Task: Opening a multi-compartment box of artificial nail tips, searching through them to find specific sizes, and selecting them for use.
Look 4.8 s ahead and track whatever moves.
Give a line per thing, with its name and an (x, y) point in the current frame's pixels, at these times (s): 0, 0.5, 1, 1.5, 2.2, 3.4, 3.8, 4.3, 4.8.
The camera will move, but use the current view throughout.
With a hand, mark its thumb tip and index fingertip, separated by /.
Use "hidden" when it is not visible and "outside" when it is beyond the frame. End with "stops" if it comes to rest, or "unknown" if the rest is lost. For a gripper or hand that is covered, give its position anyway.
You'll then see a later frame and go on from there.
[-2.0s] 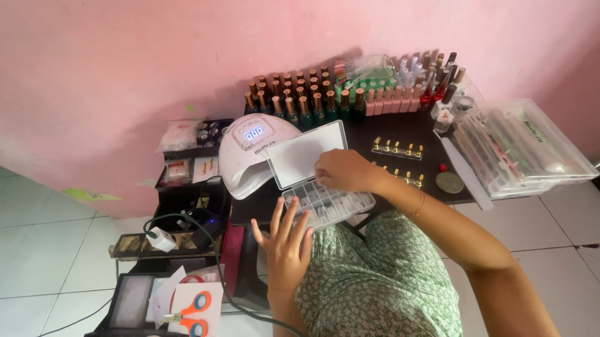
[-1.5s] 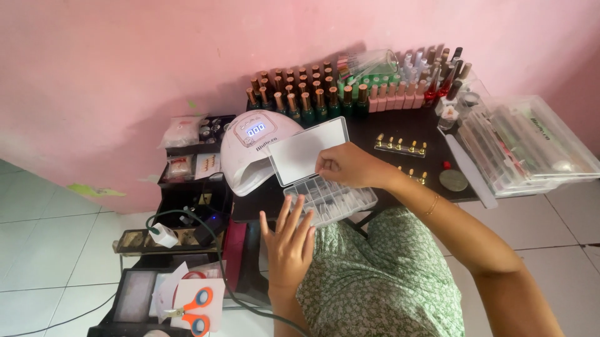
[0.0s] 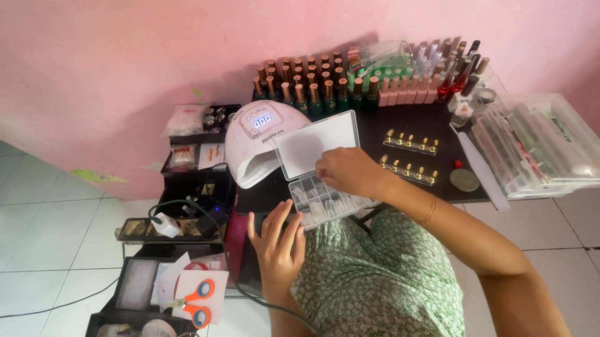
clear artificial nail tip: hidden hidden (318, 180) (315, 178) (333, 202) (346, 207) (391, 230) (410, 245) (400, 245)
left hand: (299, 226)/(304, 217) (298, 226)/(301, 217) (298, 226)/(302, 218) (324, 228)/(325, 207) (350, 239)/(351, 220) (350, 238)/(351, 221) (340, 250)/(383, 231) (359, 272)/(391, 236) (351, 262)/(395, 248)
right hand: (322, 176)/(322, 181) (323, 178)/(330, 188) (321, 178)/(322, 185) (318, 179)/(312, 177) (336, 201)/(329, 197) (347, 204)/(348, 204) (393, 229)/(396, 228) (413, 244)/(416, 249) (400, 244)/(406, 246)

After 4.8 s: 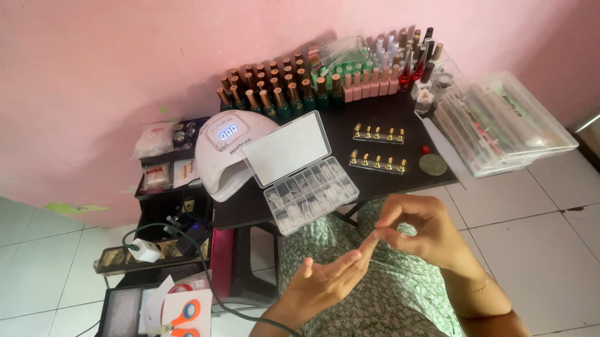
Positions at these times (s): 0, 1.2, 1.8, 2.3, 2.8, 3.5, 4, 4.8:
clear artificial nail tip: (376, 233) (363, 264) (390, 269) (392, 275) (389, 270) (380, 266) (373, 260) (376, 125)
left hand: (333, 257)/(373, 237) (364, 289)/(371, 279) (372, 289)/(377, 269) (375, 291)/(386, 274) (364, 286)/(372, 265) (375, 301)/(378, 280) (374, 296)/(376, 274) (294, 213)/(294, 192)
right hand: (376, 232)/(382, 233) (378, 261)/(367, 259) (392, 274)/(397, 259) (398, 284)/(401, 272) (391, 278)/(396, 268) (384, 271)/(385, 261) (378, 269)/(372, 257) (384, 123)/(378, 124)

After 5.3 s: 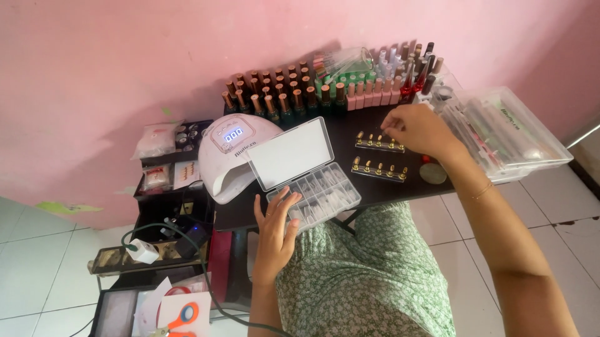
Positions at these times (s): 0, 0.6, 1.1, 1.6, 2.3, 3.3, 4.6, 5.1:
clear artificial nail tip: (382, 131) (370, 135) stops
right hand: (387, 129)/(383, 130) (370, 134)/(368, 134) (371, 134)/(369, 135) (372, 134)/(370, 134) (368, 121)/(365, 120) (298, 188)/(306, 193) (412, 127)/(396, 130) (403, 129)/(392, 140)

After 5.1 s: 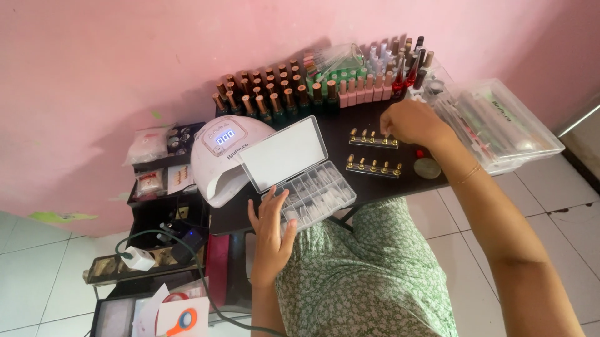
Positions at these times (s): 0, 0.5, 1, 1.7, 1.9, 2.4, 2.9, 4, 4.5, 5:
clear artificial nail tip: hidden hidden hidden hidden hidden (289, 190) (300, 188) (352, 159) (361, 158) (361, 160)
right hand: (395, 124)/(385, 135) (389, 129)/(384, 134) (389, 123)/(377, 127) (293, 199)/(298, 195) (292, 194)/(298, 189) (289, 194)/(293, 190) (303, 190)/(300, 189) (352, 160)/(354, 161) (361, 156)/(363, 161) (360, 155)/(361, 161)

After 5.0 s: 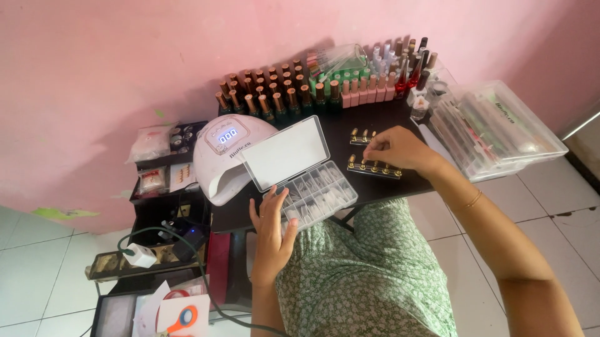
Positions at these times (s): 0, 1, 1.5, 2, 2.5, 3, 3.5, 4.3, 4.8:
clear artificial nail tip: hidden hidden hidden hidden hidden (292, 192) (302, 188) (316, 196) (387, 161)
left hand: (294, 217)/(289, 192) (295, 217)/(289, 193) (294, 218)/(287, 191) (293, 217)/(286, 191) (292, 217)/(288, 193) (292, 217)/(287, 193) (295, 218)/(292, 194) (317, 229)/(313, 206) (308, 226)/(297, 198)
right hand: (363, 154)/(364, 160) (363, 155)/(364, 160) (362, 159)/(364, 153) (292, 199)/(294, 197) (294, 192)/(301, 192) (289, 194)/(296, 194) (308, 187)/(302, 192) (322, 197)/(315, 199) (392, 158)/(388, 165)

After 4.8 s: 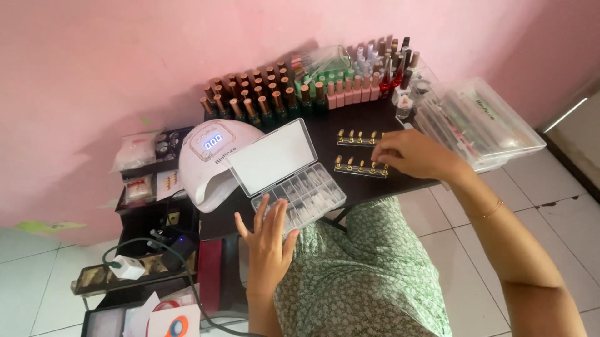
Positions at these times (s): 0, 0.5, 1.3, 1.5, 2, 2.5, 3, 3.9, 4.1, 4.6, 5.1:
left hand: (298, 228)/(285, 202) (295, 230)/(283, 203) (287, 229)/(277, 204) (287, 226)/(277, 203) (276, 230)/(269, 200) (273, 230)/(269, 201) (258, 233)/(249, 204) (261, 229)/(247, 205) stops
right hand: (379, 158)/(375, 164) (375, 158)/(370, 165) (368, 156)/(361, 158) (342, 164)/(336, 164) (307, 177)/(307, 177) (304, 179)/(301, 178) (293, 188)/(292, 188) (283, 195)/(288, 195) (280, 194)/(286, 193) (278, 203)/(281, 198) (279, 201)/(285, 199)

